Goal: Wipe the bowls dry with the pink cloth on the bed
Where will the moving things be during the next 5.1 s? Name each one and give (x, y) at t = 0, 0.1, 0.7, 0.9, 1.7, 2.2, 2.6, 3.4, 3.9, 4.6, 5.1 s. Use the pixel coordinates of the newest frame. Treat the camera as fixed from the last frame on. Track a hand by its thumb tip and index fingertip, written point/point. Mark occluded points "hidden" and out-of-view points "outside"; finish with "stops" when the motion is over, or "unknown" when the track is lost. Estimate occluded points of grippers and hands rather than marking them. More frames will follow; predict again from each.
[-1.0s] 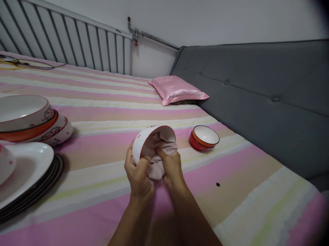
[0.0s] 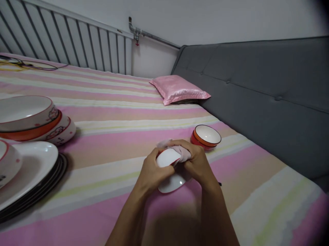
white bowl with red rim: (171, 169) (171, 169) (161, 155) (157, 152) (154, 149) (160, 152) (156, 150) (151, 146) (143, 144) (162, 151) (172, 172)
pink cloth: (178, 154) (178, 154) (171, 157) (163, 154) (160, 151) (168, 156) (166, 159) (163, 151) (155, 155) (171, 157) (181, 172)
left hand: (171, 166)/(170, 153) (171, 166)/(170, 153) (157, 157)/(155, 143) (151, 153)/(148, 142) (148, 148)/(144, 150) (157, 149)/(153, 145) (152, 148)/(146, 144) (146, 139)/(145, 142) (131, 139)/(139, 134) (153, 145)/(154, 140) (169, 159)/(172, 156)
right hand: (183, 159)/(168, 146) (183, 159)/(169, 145) (176, 148)/(172, 135) (165, 145)/(167, 139) (156, 163)/(146, 160) (160, 154)/(155, 146) (158, 162)/(153, 150) (168, 166)/(149, 152) (164, 159)/(157, 132) (176, 144)/(174, 132) (182, 152)/(171, 145)

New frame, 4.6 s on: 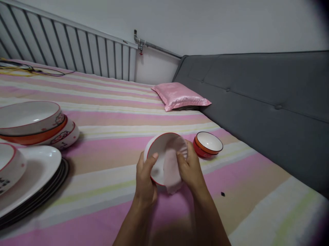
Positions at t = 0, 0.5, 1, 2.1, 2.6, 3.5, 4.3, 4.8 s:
white bowl with red rim: (165, 159) (175, 180) (176, 188) (154, 156) (174, 174) (157, 157) (173, 174) (155, 157)
pink cloth: (174, 165) (184, 181) (186, 182) (162, 166) (186, 176) (167, 165) (186, 174) (168, 175)
left hand: (157, 152)/(158, 147) (173, 167)/(175, 164) (172, 177)/(175, 170) (150, 162)/(141, 149) (176, 167)/(172, 155) (149, 160)/(146, 150) (167, 168)/(171, 155) unknown
right hand: (179, 151)/(177, 139) (185, 159)/(174, 152) (184, 169)/(165, 161) (155, 158)/(154, 151) (191, 164)/(175, 148) (163, 158)/(165, 149) (187, 162)/(174, 146) (163, 159)/(163, 151)

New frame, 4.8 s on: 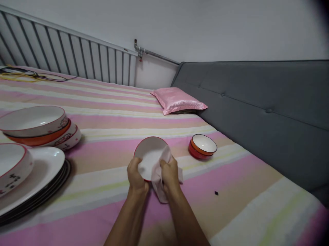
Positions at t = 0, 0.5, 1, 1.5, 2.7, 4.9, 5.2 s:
white bowl with red rim: (152, 158) (166, 168) (155, 218) outside outside outside outside
pink cloth: (164, 174) (175, 185) outside outside outside outside outside
right hand: (160, 159)/(159, 152) (173, 181)/(165, 177) (180, 242)/(174, 209) outside outside outside/(134, 245) outside

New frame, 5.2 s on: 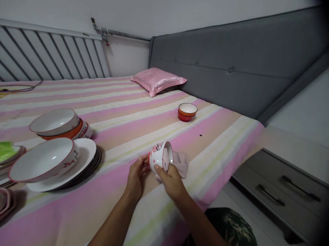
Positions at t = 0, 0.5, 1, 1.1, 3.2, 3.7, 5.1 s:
white bowl with red rim: (161, 159) (160, 159) (161, 156) (161, 155) (157, 174) hidden hidden
pink cloth: (178, 164) (177, 164) (177, 165) (175, 163) (155, 169) stops
left hand: (143, 156)/(153, 154) (151, 156)/(154, 152) (147, 158)/(154, 157) (150, 159)/(154, 153) unknown
right hand: (154, 165)/(150, 162) (156, 177)/(159, 159) (156, 157)/(154, 157) (156, 155)/(155, 151) (163, 150)/(156, 151) (161, 155)/(157, 150) (156, 159)/(155, 153)

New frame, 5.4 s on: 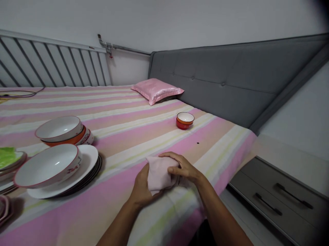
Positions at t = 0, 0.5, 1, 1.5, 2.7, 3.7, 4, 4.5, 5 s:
white bowl with red rim: hidden hidden hidden (156, 170) (158, 178) (156, 181) (156, 179) (155, 177) (156, 181)
pink cloth: (161, 173) (160, 174) (161, 172) (166, 171) (162, 170) (154, 173) (156, 172) (165, 170) (154, 172)
left hand: (166, 186)/(161, 164) (165, 185)/(159, 164) (165, 184)/(159, 158) (157, 182)/(150, 156) (156, 179)/(145, 152) (160, 179)/(145, 152) (158, 178)/(143, 153) (152, 176)/(145, 153) (156, 180)/(148, 154)
right hand: (167, 170)/(160, 157) (175, 172)/(159, 158) (171, 164)/(158, 158) (170, 164)/(162, 158) (168, 167)/(156, 158) (162, 166)/(150, 161) (166, 168)/(155, 158) (168, 169)/(160, 161) (159, 164)/(150, 161)

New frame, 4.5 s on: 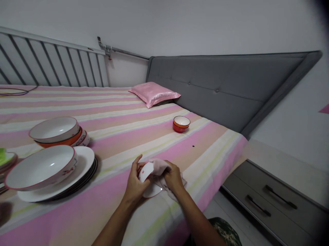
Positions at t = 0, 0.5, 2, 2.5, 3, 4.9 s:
white bowl with red rim: (152, 179) (153, 183) (154, 172) (152, 173) (153, 174) (158, 177)
pink cloth: (162, 172) (151, 174) (163, 170) (163, 171) (163, 172) (165, 176)
right hand: (165, 172)/(157, 163) (156, 166)/(147, 163) (165, 167)/(161, 167) (166, 169)/(162, 166) (166, 171)/(162, 169) (165, 173)/(167, 175)

